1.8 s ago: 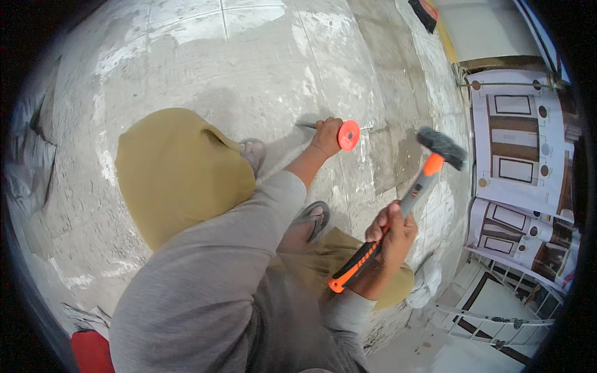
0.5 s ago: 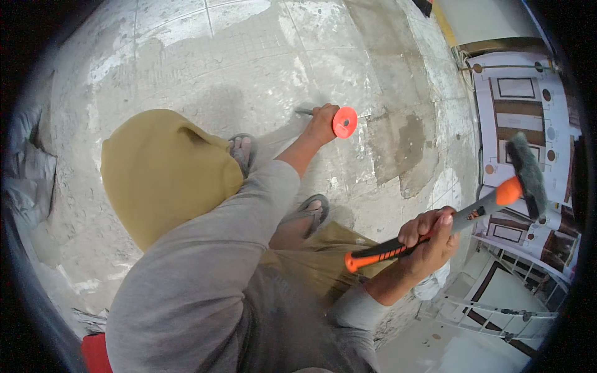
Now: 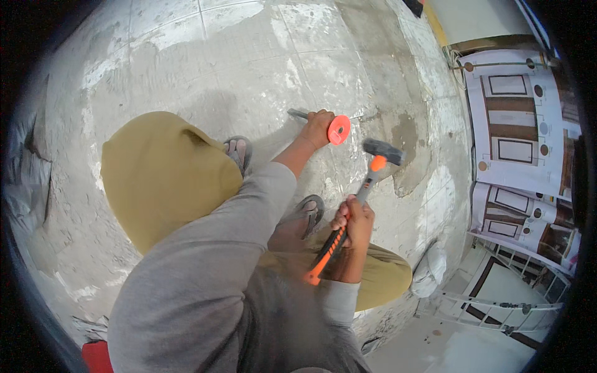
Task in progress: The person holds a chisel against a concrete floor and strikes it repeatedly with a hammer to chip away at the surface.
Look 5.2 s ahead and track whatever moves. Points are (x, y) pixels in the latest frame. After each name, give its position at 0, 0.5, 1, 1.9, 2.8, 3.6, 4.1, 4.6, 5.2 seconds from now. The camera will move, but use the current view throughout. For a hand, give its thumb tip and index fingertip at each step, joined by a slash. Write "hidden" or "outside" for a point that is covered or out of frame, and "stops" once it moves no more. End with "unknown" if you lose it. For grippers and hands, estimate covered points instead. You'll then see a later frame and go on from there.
steel chisel with orange hand guard: (337, 130) (332, 126) (335, 129) (325, 128) (336, 148) (337, 135) (339, 123) (341, 115) (337, 121)
orange and grey hammer: (359, 199) (338, 190) (388, 201) (331, 194) (320, 192) (311, 194) (349, 184) (370, 177) (385, 186)
left hand: (338, 133)/(335, 125) (335, 127)/(333, 123) (334, 130)/(332, 126) (325, 131)/(324, 127) (336, 149)/(336, 143) (336, 136)/(336, 131) (342, 126)/(344, 115) (341, 121)/(342, 110) (338, 125)/(339, 115)
right hand: (354, 196)/(351, 208) (334, 191)/(333, 199) (368, 193)/(364, 199) (323, 194)/(322, 202) (311, 191)/(311, 196) (301, 195)/(302, 203) (340, 186)/(338, 190) (349, 171)/(348, 177) (356, 177)/(354, 182)

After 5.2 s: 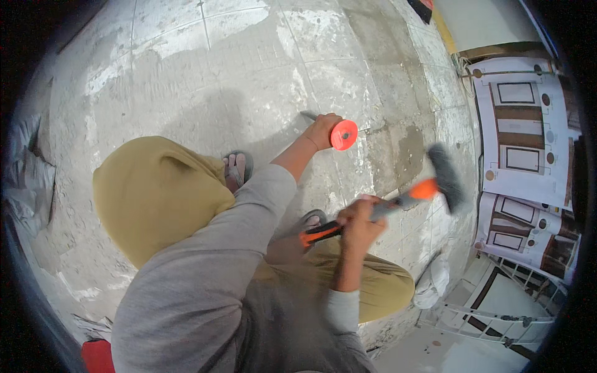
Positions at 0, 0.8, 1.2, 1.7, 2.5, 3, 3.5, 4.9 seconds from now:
orange and grey hammer: (388, 206) (364, 199) (369, 203) (393, 211) (386, 207) (338, 192) (375, 206) (345, 207)
right hand: (359, 197)/(357, 201) (337, 193)/(336, 198) (357, 200)/(354, 205) (374, 207)/(371, 209) (373, 205)/(370, 209) (327, 194)/(326, 201) (363, 204)/(360, 211) (335, 207)/(333, 214)

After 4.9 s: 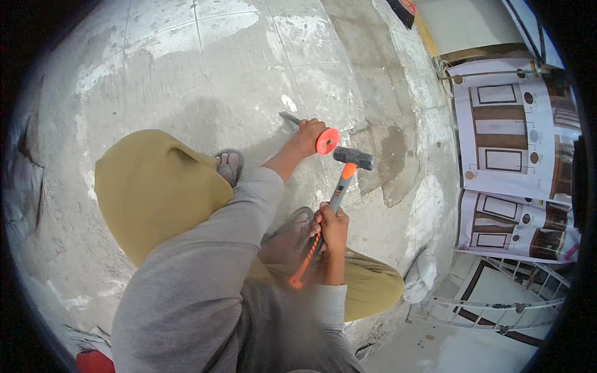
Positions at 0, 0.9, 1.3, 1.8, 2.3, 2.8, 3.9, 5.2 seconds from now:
steel chisel with orange hand guard: (326, 141) (329, 130) (327, 125) (329, 133) (335, 124) (338, 138) (332, 131) (302, 87)
orange and grey hammer: (335, 202) (478, 231) (336, 192) (426, 209) (386, 190) (363, 190) (348, 190) (288, 192)
left hand: (326, 144)/(328, 139) (330, 133)/(329, 126) (333, 129)/(331, 118) (332, 138)/(331, 129) (336, 129)/(335, 117) (335, 138)/(336, 134) (338, 134)/(336, 123) (313, 97)/(311, 92)
right hand: (325, 202)/(323, 209) (461, 215)/(449, 221) (325, 193)/(325, 200) (408, 203)/(401, 210) (359, 185)/(362, 188) (354, 191)/(351, 197) (342, 187)/(340, 197) (280, 200)/(280, 204)

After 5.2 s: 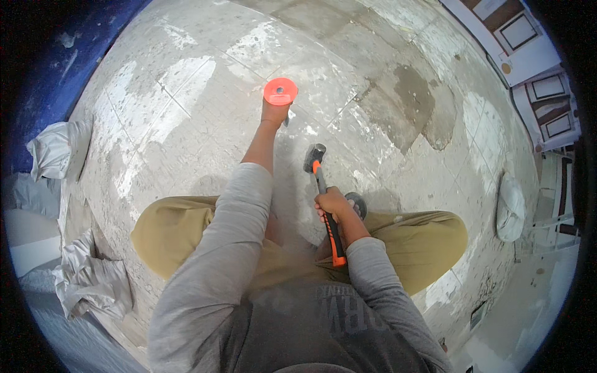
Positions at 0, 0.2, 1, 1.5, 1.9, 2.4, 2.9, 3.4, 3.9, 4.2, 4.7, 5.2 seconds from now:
steel chisel with orange hand guard: (280, 93) (292, 100) (322, 106) (327, 109) (322, 112) (328, 110) (313, 116) (331, 112) (323, 111) (333, 118) (329, 115) (336, 113)
orange and grey hammer: (323, 188) (327, 190) (425, 115) (398, 138) (348, 165) (395, 147) (345, 172) (394, 149) (378, 148) (370, 168) (356, 168) (382, 166)
left hand: (295, 95)/(291, 92) (301, 102)/(298, 96) (327, 107)/(320, 99) (329, 110)/(323, 103) (331, 113)/(326, 106) (328, 112)/(324, 111) (320, 116)/(313, 108) (333, 113)/(328, 112) (329, 112)/(321, 104) (336, 120)/(332, 115) (331, 119)/(326, 115) (335, 114)/(331, 112)
right hand: (318, 199)/(320, 203) (319, 198)/(322, 203) (390, 115)/(390, 120) (383, 141)/(385, 148) (343, 171)/(346, 175) (382, 152)/(384, 155) (338, 176)/(342, 183) (383, 154)/(383, 158) (360, 159)/(364, 160) (362, 174)/(365, 181) (350, 174)/(353, 180) (373, 171)/(374, 176)

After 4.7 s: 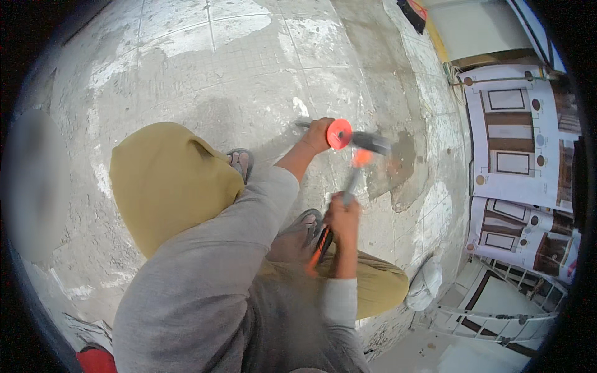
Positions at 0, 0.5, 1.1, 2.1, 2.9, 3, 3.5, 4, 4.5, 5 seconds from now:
steel chisel with orange hand guard: (337, 133) (345, 136) (342, 134) (335, 140) (331, 142) (332, 144) (329, 145) (328, 140) (322, 138) (346, 142)
orange and grey hammer: (348, 194) (377, 206) (374, 197) (414, 213) (439, 227) (454, 239) (349, 209) (432, 224) (335, 210) (398, 215)
left hand: (336, 138)/(334, 132) (343, 137)/(341, 132) (341, 135)/(338, 131) (337, 141)/(333, 137) (333, 143)/(330, 139) (333, 145)/(329, 140) (333, 149)/(330, 142) (331, 142)/(327, 137) (328, 143)/(323, 136) (348, 145)/(345, 139)
right hand: (341, 196)/(339, 202) (369, 206)/(366, 210) (363, 195)/(360, 198) (390, 205)/(387, 210) (427, 223)/(422, 226) (443, 229)/(436, 232) (339, 210)/(337, 215) (419, 217)/(415, 218) (329, 212)/(327, 217) (390, 214)/(386, 217)

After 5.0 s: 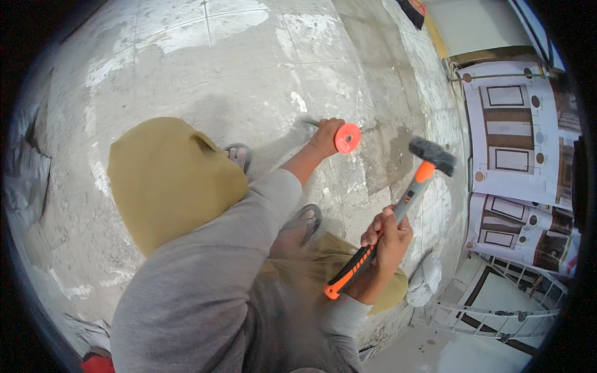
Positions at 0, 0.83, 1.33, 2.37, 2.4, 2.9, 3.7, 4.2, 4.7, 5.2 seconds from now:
steel chisel with orange hand guard: (346, 137) (342, 128) (342, 130) (345, 128) (345, 126) (339, 122) (344, 129) (350, 135) (345, 136) (344, 132)
orange and grey hammer: (399, 211) (358, 190) (447, 204) (459, 204) (471, 205) (348, 197) (406, 194) (383, 203) (430, 214) (378, 193)
left hand: (348, 140)/(345, 134) (347, 137)/(345, 127) (345, 133)/(343, 126) (348, 130)/(346, 123) (348, 129)/(345, 121) (342, 127)/(339, 119) (346, 133)/(344, 123) (351, 138)/(348, 131) (346, 139)/(344, 133) (347, 137)/(345, 127)
right hand: (391, 209)/(387, 212) (348, 193)/(345, 199) (430, 187)/(427, 191) (451, 194)/(444, 199) (463, 191)/(454, 197) (340, 196)/(339, 202) (383, 188)/(381, 192) (374, 201)/(371, 207) (419, 208)/(413, 210) (363, 190)/(362, 194)

